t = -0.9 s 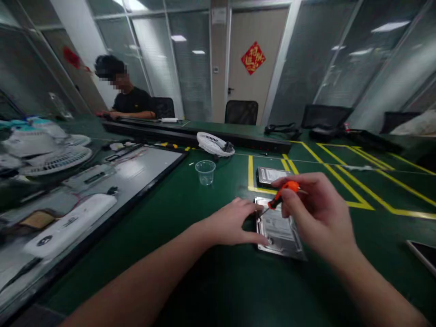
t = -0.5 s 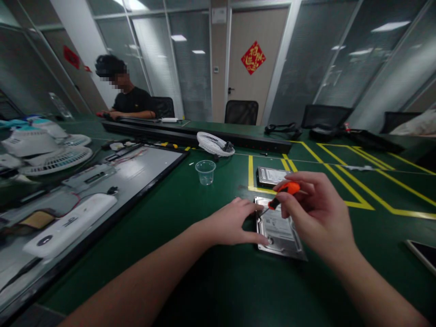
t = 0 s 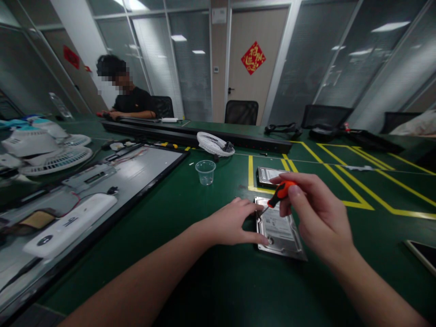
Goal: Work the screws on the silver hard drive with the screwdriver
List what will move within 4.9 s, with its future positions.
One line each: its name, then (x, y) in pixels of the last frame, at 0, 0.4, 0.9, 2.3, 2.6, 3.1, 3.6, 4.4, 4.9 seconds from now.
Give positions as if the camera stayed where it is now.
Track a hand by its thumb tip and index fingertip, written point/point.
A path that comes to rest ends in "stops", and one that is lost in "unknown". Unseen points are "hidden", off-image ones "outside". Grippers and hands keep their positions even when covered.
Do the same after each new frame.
right hand: (289, 189)/(279, 180) (278, 193)/(283, 180) (290, 187)/(281, 177) (287, 188)/(279, 177) (286, 190)/(280, 176) (278, 194)/(280, 179) (284, 190)/(283, 182) (282, 192)/(281, 182) (280, 192)/(285, 183)

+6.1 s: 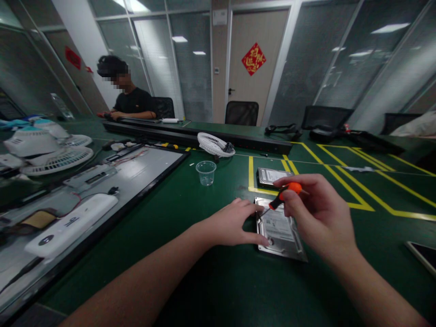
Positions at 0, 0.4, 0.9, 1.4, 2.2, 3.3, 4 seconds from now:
right hand: (282, 191)/(282, 184) (293, 190)/(277, 179) (281, 193)/(279, 182) (279, 194)/(287, 187) (282, 192)/(283, 181) (291, 187)/(284, 180) (291, 188)/(283, 179)

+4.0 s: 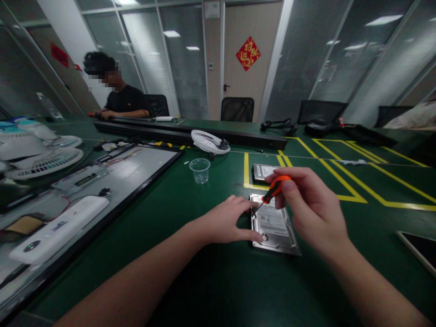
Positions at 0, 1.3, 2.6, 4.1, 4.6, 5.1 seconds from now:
right hand: (283, 183)/(274, 174) (284, 183)/(273, 168) (275, 187)/(282, 176) (278, 186)/(271, 172) (272, 190)/(277, 177) (272, 188)/(279, 179)

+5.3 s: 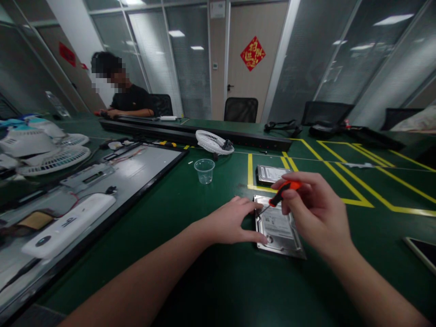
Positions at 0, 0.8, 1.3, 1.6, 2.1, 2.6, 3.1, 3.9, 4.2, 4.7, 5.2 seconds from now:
right hand: (284, 190)/(282, 178) (292, 185)/(278, 171) (286, 189)/(281, 174) (283, 189)/(280, 173) (288, 186)/(279, 171) (284, 190)/(278, 177) (277, 192)/(288, 179) (287, 187)/(279, 173) (286, 187)/(285, 177) (292, 186)/(280, 170) (290, 187)/(279, 172)

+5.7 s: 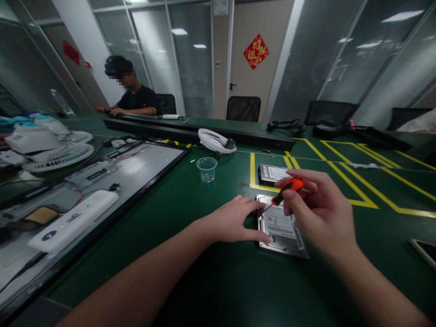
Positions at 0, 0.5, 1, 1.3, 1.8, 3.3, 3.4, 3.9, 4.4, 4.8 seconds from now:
right hand: (284, 190)/(288, 175) (282, 190)/(295, 179) (290, 185)/(288, 175) (286, 189)/(285, 176) (283, 190)/(294, 181) (286, 189)/(285, 173) (295, 185)/(284, 170) (282, 190)/(294, 180) (287, 188)/(294, 182) (297, 184)/(284, 169)

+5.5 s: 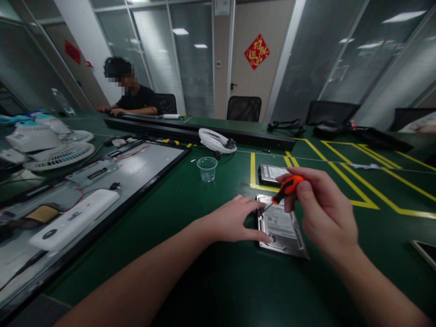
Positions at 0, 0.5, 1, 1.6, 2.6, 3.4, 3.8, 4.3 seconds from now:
orange and black screwdriver: (281, 194) (280, 196) (283, 198) (283, 198) (305, 191) (296, 215) stops
left hand: (273, 246)/(269, 208) (273, 246)/(270, 208) (271, 245)/(269, 209) (234, 185)/(234, 188) (239, 198)/(239, 200) (233, 197)/(238, 191) (231, 195)/(235, 190) (237, 198)/(240, 196)
right hand: (297, 183)/(288, 171) (297, 185)/(284, 171) (280, 192)/(292, 181) (277, 191)/(294, 185) (293, 191)/(300, 195) (283, 223)/(289, 208) stops

